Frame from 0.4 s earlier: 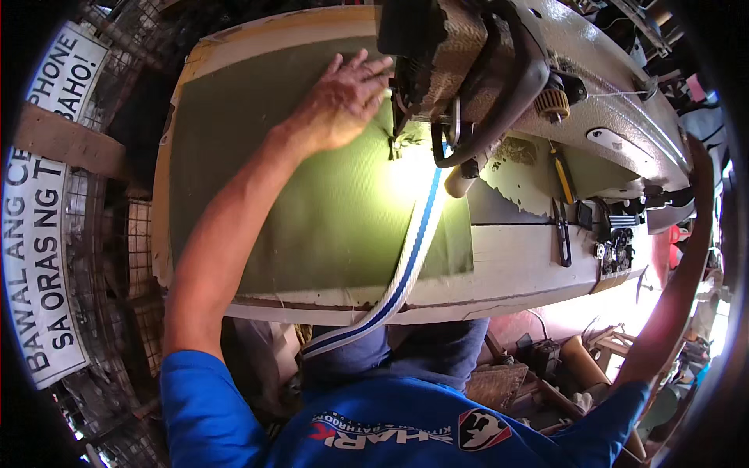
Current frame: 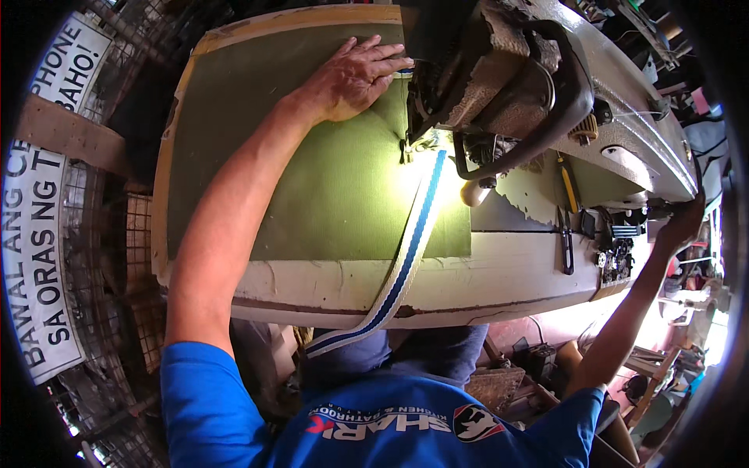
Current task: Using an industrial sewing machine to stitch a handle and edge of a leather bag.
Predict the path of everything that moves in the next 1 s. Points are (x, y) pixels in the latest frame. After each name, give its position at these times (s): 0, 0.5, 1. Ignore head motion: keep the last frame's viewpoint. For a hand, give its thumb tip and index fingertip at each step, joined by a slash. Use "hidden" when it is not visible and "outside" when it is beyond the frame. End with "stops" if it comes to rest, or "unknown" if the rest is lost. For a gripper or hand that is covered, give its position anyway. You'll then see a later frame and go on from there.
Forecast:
left hand: (389, 85)/(402, 72) (388, 91)/(400, 74) (387, 89)/(392, 59)
right hand: (694, 197)/(699, 182) (698, 200)/(698, 188) (628, 237)/(646, 227)

